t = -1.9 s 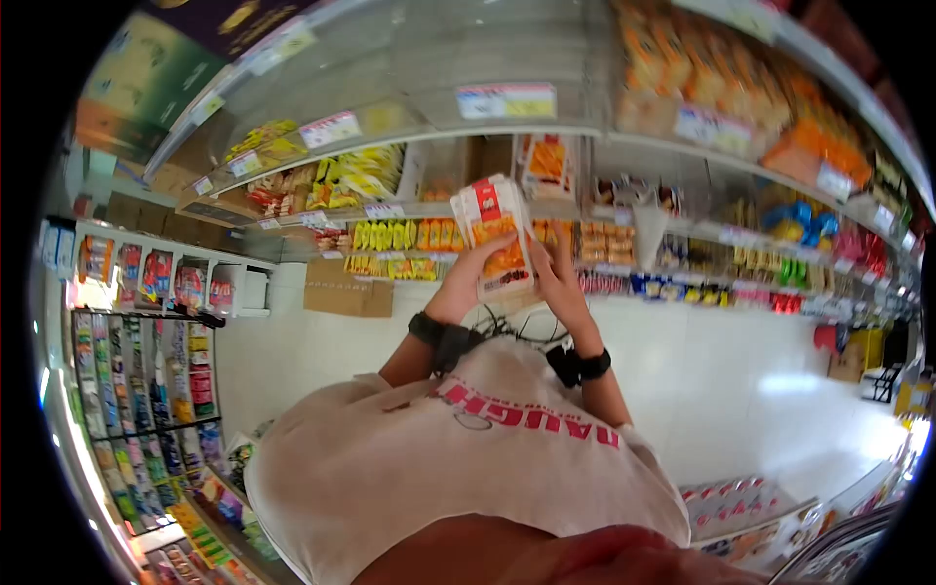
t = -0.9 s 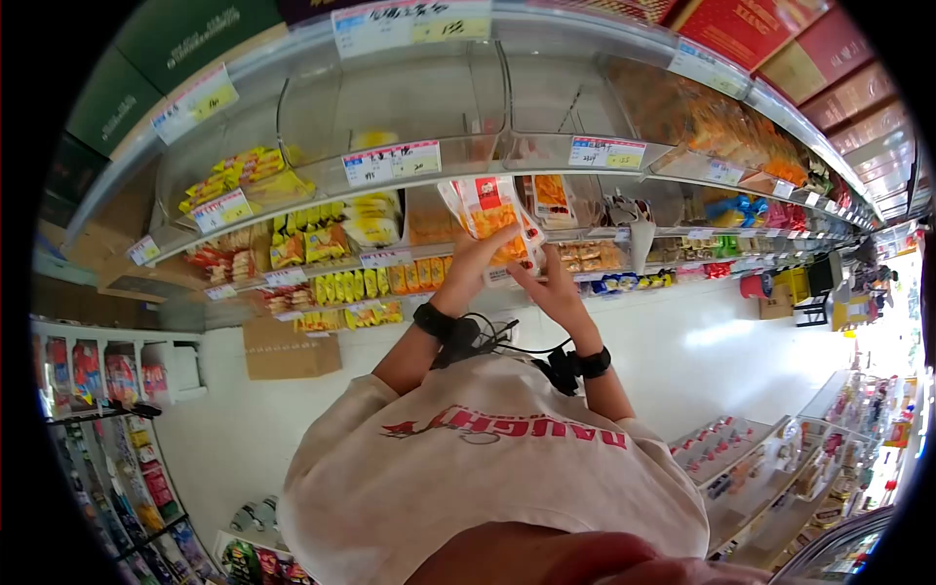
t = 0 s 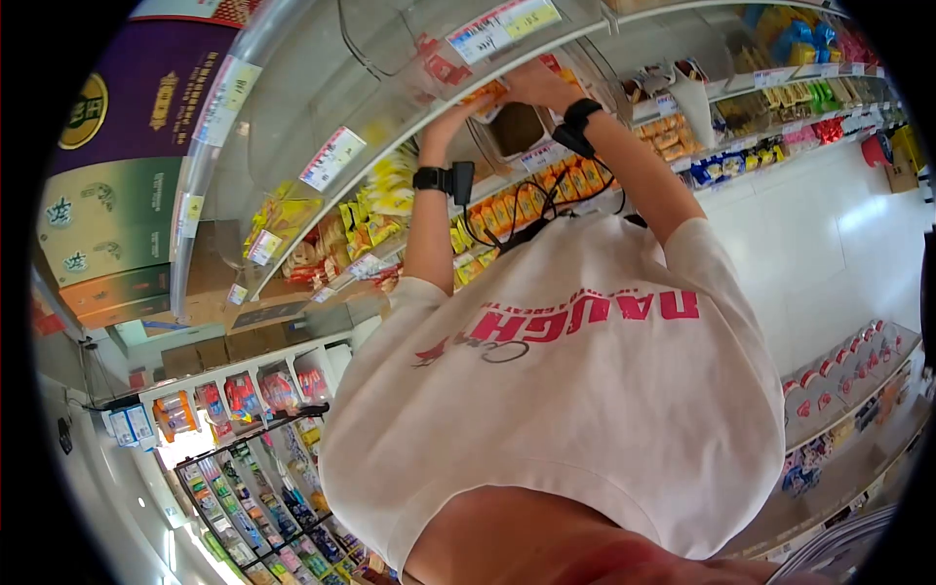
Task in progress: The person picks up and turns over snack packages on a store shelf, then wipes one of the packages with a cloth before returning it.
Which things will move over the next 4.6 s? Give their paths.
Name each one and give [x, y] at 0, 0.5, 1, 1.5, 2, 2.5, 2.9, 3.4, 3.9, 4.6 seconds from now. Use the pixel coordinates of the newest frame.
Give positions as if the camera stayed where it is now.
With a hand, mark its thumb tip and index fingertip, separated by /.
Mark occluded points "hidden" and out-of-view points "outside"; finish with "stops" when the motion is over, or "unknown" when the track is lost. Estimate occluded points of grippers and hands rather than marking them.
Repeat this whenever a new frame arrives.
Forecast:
stack of white and orange snack packs: [468, 88] [474, 89] [488, 99] [500, 103] stops
left hand: [491, 95]/[480, 84] [501, 101]/[486, 84] [489, 109]/[474, 89] [499, 91]/[478, 70] [485, 89]/[481, 71] [476, 68]/[447, 43] [465, 144]/[453, 130] [388, 296]/[373, 285] [353, 383]/[337, 387] [581, 94]/[574, 96]
right hand: [499, 100]/[485, 63] [511, 92]/[500, 63] [510, 102]/[512, 67] [517, 99]/[518, 76] [522, 133]/[518, 101] [504, 166]/[500, 144] [503, 160]/[505, 143] [514, 131]/[507, 123] [540, 159]/[536, 150] [728, 123]/[714, 114]

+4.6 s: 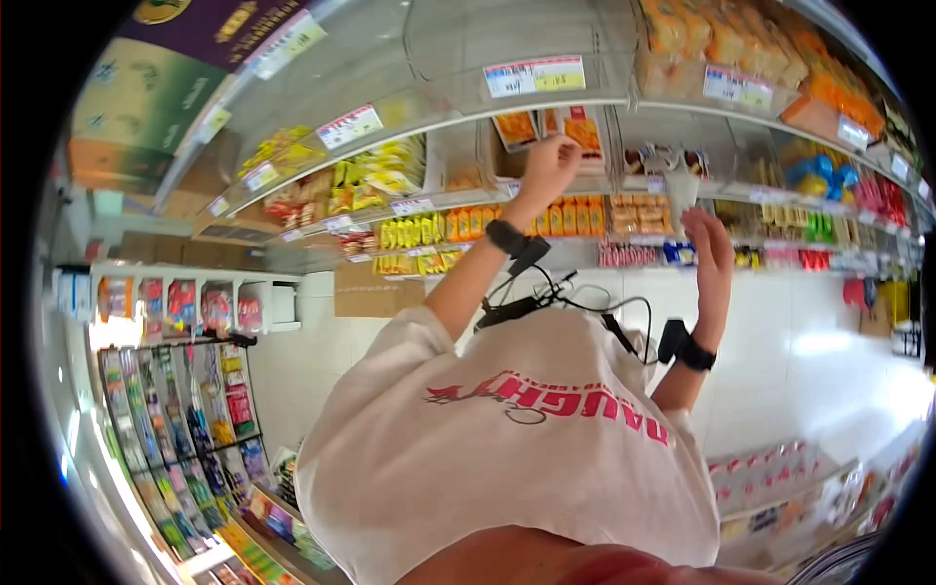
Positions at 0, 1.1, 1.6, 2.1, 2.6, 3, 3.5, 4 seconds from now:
stack of white and orange snack packs: [581, 135] [486, 180] [448, 212] [457, 196] [479, 185] [506, 169] [521, 166] [502, 170]
white and orange snack pack: hidden hidden hidden hidden [553, 139] [564, 135] [581, 133] [571, 131]
left hand: [582, 152]/[577, 150] [498, 203]/[484, 181] [449, 219]/[455, 198] [456, 190]/[480, 183] [477, 174]/[496, 169] [499, 148]/[519, 146] [526, 145]/[532, 142] [505, 152]/[517, 151]
right hand: [698, 223]/[690, 211] [568, 151]/[567, 134] [565, 145]/[569, 139] [475, 247]/[464, 234] [557, 142]/[563, 119] [580, 151]/[582, 131] [559, 149]/[558, 127] [563, 157]/[558, 133]

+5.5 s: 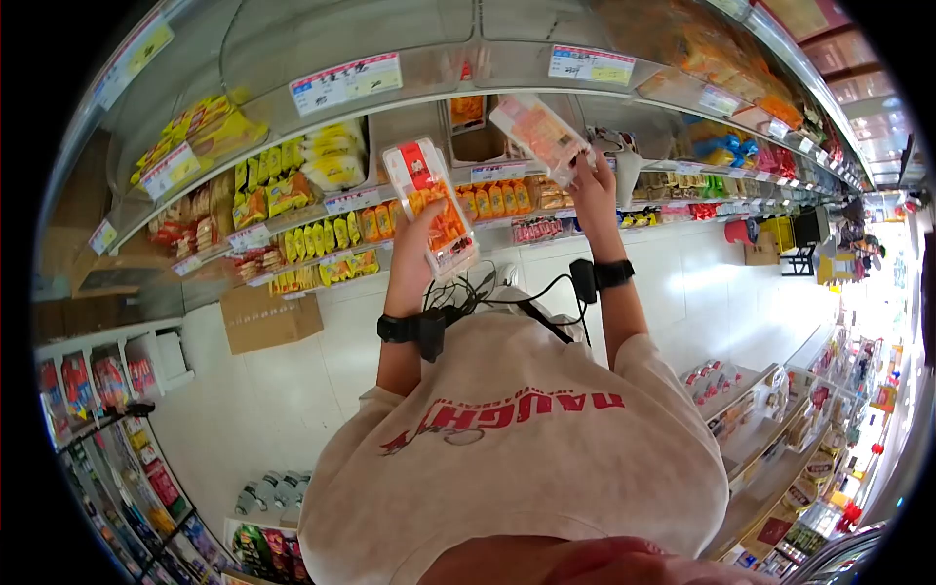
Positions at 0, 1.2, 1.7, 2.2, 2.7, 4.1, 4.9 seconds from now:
stack of white and orange snack packs: [430, 205] [578, 169] [559, 168] [488, 131] [471, 95] [472, 119] [472, 119]
white and orange snack pack: [540, 136] [595, 166] [577, 170] [497, 133] [477, 100] hidden hidden
white and orange snack pack: hidden hidden hidden hidden hidden [463, 131] [452, 113]
left hand: [440, 202]/[444, 188] [582, 155]/[587, 156] [600, 175]/[580, 158] [503, 134]/[493, 112] [480, 112]/[469, 92] [476, 134]/[471, 129] [475, 117]/[465, 104]
right hand: [579, 156]/[573, 147] [613, 242]/[612, 217] [592, 222]/[572, 202] [506, 131]/[502, 108] [490, 116]/[504, 89] [490, 167]/[477, 143] [542, 119]/[544, 104]

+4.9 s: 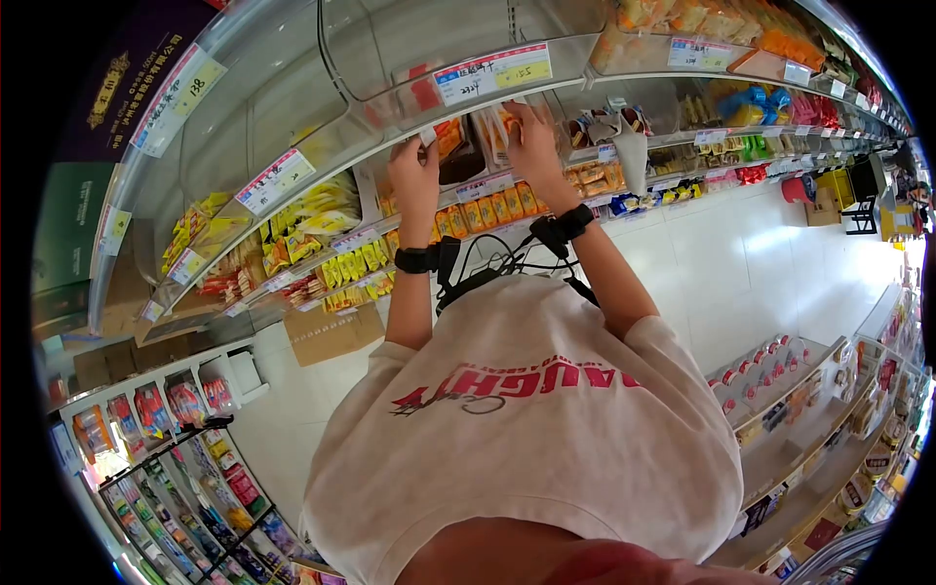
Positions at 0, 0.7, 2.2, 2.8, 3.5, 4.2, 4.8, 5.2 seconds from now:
white and orange snack pack: [426, 137] [437, 145] [439, 163] [507, 132] [503, 132] [503, 132] hidden hidden
white box of yellow snack packets: [328, 206] [328, 206] [332, 209] [335, 202] [352, 188] [363, 188] [348, 190] [351, 193]
left hand: [436, 144]/[424, 133] [461, 135]/[463, 140] [338, 226]/[320, 222] [344, 214]/[311, 210] [366, 197]/[348, 192] [359, 197]/[343, 194] [381, 200]/[384, 225] [475, 149]/[481, 161]
right hand: [512, 124]/[510, 107] [478, 166]/[469, 136] [440, 171]/[443, 144] [497, 138]/[501, 116] [372, 200]/[382, 175] [412, 205]/[399, 197] [507, 145]/[517, 126] [521, 154]/[516, 130]

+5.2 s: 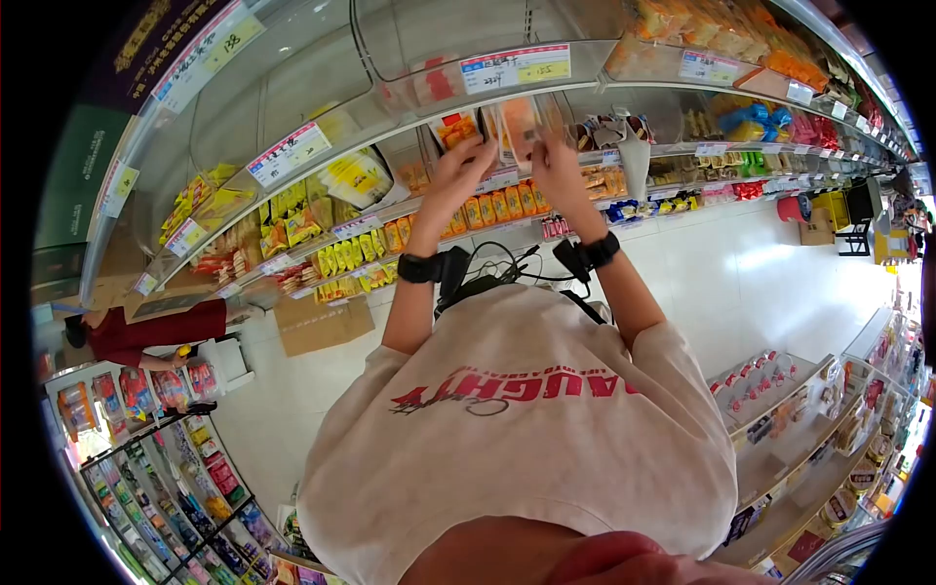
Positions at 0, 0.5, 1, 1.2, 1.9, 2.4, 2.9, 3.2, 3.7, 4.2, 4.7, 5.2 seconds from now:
white and orange snack pack: [516, 132] [520, 146] [458, 131] [462, 130] [459, 134] [459, 134] [459, 134] [459, 134] [459, 134] hidden hidden hidden
white and orange snack pack: hidden hidden hidden hidden [515, 128] [515, 127] [549, 146] [558, 156] [505, 145] [462, 139] [472, 135] [472, 135]
white and orange snack pack: hidden hidden hidden hidden hidden hidden hidden hidden hidden hidden [517, 123] [538, 140]
left hand: [487, 141]/[491, 155] [519, 150]/[515, 146] [443, 137]/[429, 135] [446, 124]/[434, 124] [456, 133]/[441, 134] [506, 140]/[500, 137] [543, 151]/[523, 149] [553, 177]/[530, 173] [527, 155]/[514, 149] [450, 146]/[441, 137] [454, 140]/[447, 136] [535, 139]/[522, 142]
right hand: [529, 151]/[526, 128] [539, 168]/[541, 154] [480, 133]/[482, 124] [481, 131]/[483, 124] [516, 141]/[527, 124] [507, 141]/[524, 121] [561, 165]/[548, 142] [573, 184]/[556, 160] [524, 185]/[514, 148] [487, 135]/[487, 123] [510, 144]/[525, 115] [548, 140]/[534, 128]

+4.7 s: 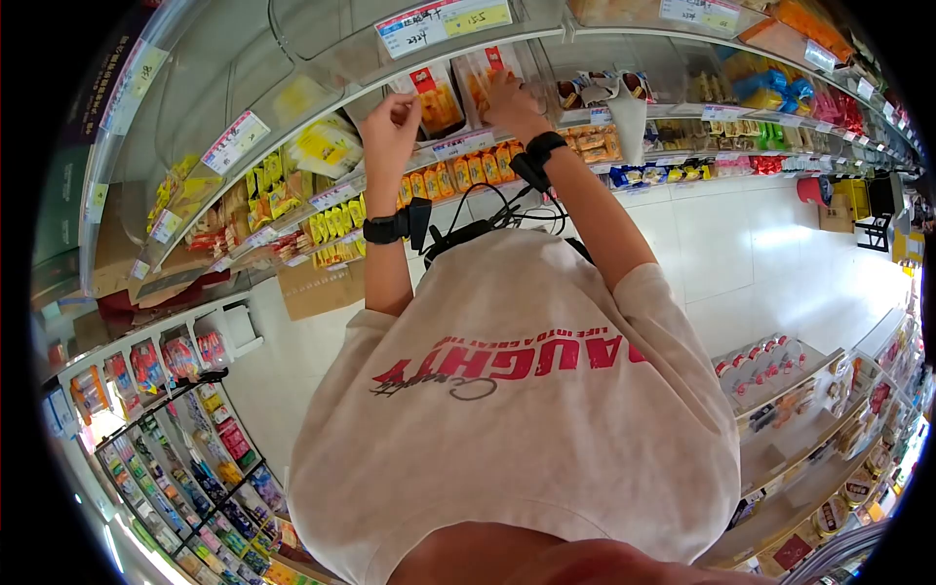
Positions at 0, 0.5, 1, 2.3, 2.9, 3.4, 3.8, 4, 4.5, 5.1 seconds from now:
white and orange snack pack: [494, 82] [500, 98] [559, 114] [416, 99] [416, 99] [416, 99] [416, 99] [416, 99] hidden hidden
white and orange snack pack: hidden hidden hidden [489, 84] [516, 107] [524, 100] [443, 111] [409, 113] [399, 103] [399, 103]
white and orange snack pack: hidden hidden hidden hidden hidden hidden hidden [465, 75] [485, 91] [497, 96]
left hand: [417, 104]/[411, 100] [496, 98]/[486, 101] [555, 127]/[534, 112] [418, 108]/[411, 101] [520, 120]/[505, 109] [513, 119]/[490, 97] [448, 126]/[443, 113] [419, 117]/[410, 108] [393, 109]/[380, 100] [457, 106]/[449, 95]
right hand: [489, 104]/[505, 73] [515, 98]/[502, 86] [571, 128]/[553, 112] [486, 107]/[497, 77] [540, 133]/[528, 105] [541, 133]/[533, 106] [479, 132]/[481, 103] [462, 115]/[461, 105] [483, 91]/[487, 67] [502, 92]/[501, 90]

